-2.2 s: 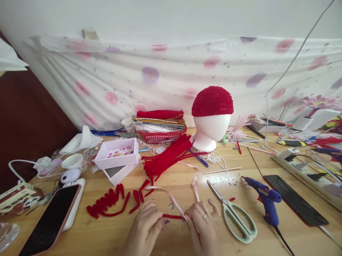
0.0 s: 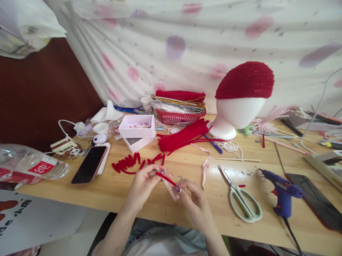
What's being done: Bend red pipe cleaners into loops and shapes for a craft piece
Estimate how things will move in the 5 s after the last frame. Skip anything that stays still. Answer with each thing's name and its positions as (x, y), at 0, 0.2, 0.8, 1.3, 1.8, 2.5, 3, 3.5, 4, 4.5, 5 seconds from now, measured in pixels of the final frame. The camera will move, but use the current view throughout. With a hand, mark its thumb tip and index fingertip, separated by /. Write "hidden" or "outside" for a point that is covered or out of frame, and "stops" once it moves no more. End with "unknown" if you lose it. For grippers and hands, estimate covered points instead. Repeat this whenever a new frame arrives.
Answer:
short red pipe cleaner: (168, 179) (169, 178) (173, 184) (173, 177) (182, 175) (182, 169) (183, 168) (182, 169) (190, 162) (187, 176) (179, 169)
pink measuring tape: (174, 195) (173, 193) (172, 186) (172, 181) (180, 179) (183, 187) (186, 189) (185, 190) (185, 183) (201, 172) (201, 172)
left hand: (166, 173)/(165, 171) (162, 170)/(165, 168) (165, 171)/(168, 166) (171, 165)/(173, 164) (183, 155)/(186, 155) (182, 154)/(187, 155) (187, 156)/(189, 157) (186, 157)/(188, 157) (170, 161)/(179, 169) (193, 169)/(190, 169) (178, 157)/(175, 161)
right hand: (177, 187)/(176, 197) (179, 186)/(176, 195) (178, 188)/(176, 196) (178, 183)/(179, 192) (183, 175)/(183, 182) (184, 173)/(183, 181) (186, 173)/(185, 181) (185, 173)/(186, 182) (198, 163)/(194, 164) (194, 167)/(188, 166) (178, 180)/(170, 176)

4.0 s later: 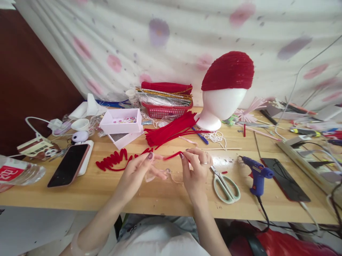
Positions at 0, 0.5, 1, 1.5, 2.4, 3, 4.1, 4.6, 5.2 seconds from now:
short red pipe cleaner: (176, 154) (172, 168) (163, 162) (160, 165) (155, 165) (156, 164) hidden (163, 184) (160, 178)
pink measuring tape: (170, 175) (188, 164) stops
left hand: (154, 155)/(164, 162) (177, 160)/(175, 161) (162, 150)/(160, 155) (158, 156)/(162, 152) (152, 152)/(155, 156) (149, 156)/(152, 152) (157, 177)/(162, 180) (157, 184)/(161, 192) (157, 177)/(155, 185)
right hand: (184, 155)/(180, 156) (179, 159)/(173, 158) (162, 173)/(154, 170) (160, 174)/(154, 182) (158, 174)/(155, 184) (161, 172)/(157, 181) (165, 183)/(167, 191) (166, 190)/(167, 199) (164, 183)/(161, 191)

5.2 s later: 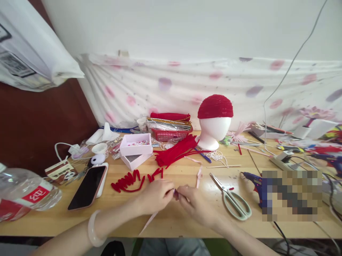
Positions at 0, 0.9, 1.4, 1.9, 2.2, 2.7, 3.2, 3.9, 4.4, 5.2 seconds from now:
short red pipe cleaner: (175, 192) (174, 197) (175, 202) (175, 194) (184, 198) (184, 193) (174, 194) (177, 168) (174, 169) (173, 173)
left hand: (172, 191)/(172, 199) (171, 199)/(171, 208) (172, 203)/(171, 213) (174, 195)/(174, 202) (176, 198)/(180, 198) (179, 197)/(179, 199) (182, 189)/(181, 195) (175, 164)/(172, 170) (176, 168)/(174, 168) (178, 173)/(172, 171)
right hand: (180, 196)/(178, 205) (178, 202)/(176, 210) (178, 208)/(179, 216) (179, 200)/(179, 207) (185, 199)/(194, 204) (184, 196)/(187, 203) (182, 196)/(181, 200) (184, 170)/(182, 177) (182, 172)/(182, 179) (174, 179)/(174, 187)

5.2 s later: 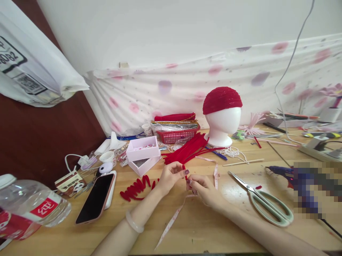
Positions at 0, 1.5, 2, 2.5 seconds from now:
thin silver wire: hidden hidden (98, 141) (89, 126)
right hand: (188, 182)/(189, 192) (193, 175)/(195, 185) stops

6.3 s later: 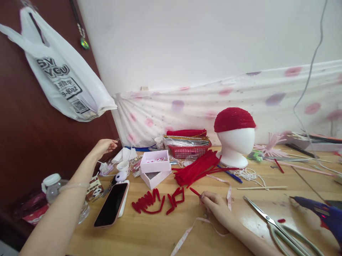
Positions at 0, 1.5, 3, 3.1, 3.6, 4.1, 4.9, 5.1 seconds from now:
short red pipe cleaner: (196, 193) (195, 192) (197, 199) (197, 199) (199, 202) (199, 205) (198, 196) (196, 195)
right hand: (200, 197)/(203, 206) (200, 197)/(203, 207) (201, 201)/(201, 207) (200, 201)/(201, 207) (206, 208)/(209, 211) (207, 208)/(209, 210) (203, 200)/(206, 206) (204, 200)/(208, 206)

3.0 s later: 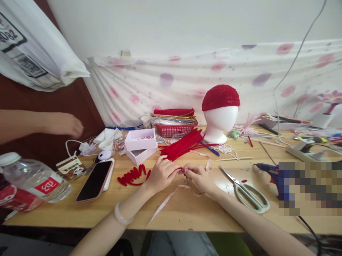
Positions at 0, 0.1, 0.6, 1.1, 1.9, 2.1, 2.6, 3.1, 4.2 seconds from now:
left hand: (177, 168)/(181, 169) (176, 168)/(181, 170) (179, 171)/(181, 175) (182, 173)/(182, 177) (181, 166)/(183, 168) (182, 167)/(179, 168) (183, 169)/(180, 174) (183, 169)/(180, 176) (182, 169)/(177, 175)
right hand: (183, 171)/(183, 176) (183, 171)/(183, 176) (187, 176)/(190, 178) (188, 177)/(190, 178) (186, 171)/(188, 175) (186, 170)/(189, 175) (187, 168)/(191, 173) (187, 170)/(192, 175) (187, 171)/(189, 176)

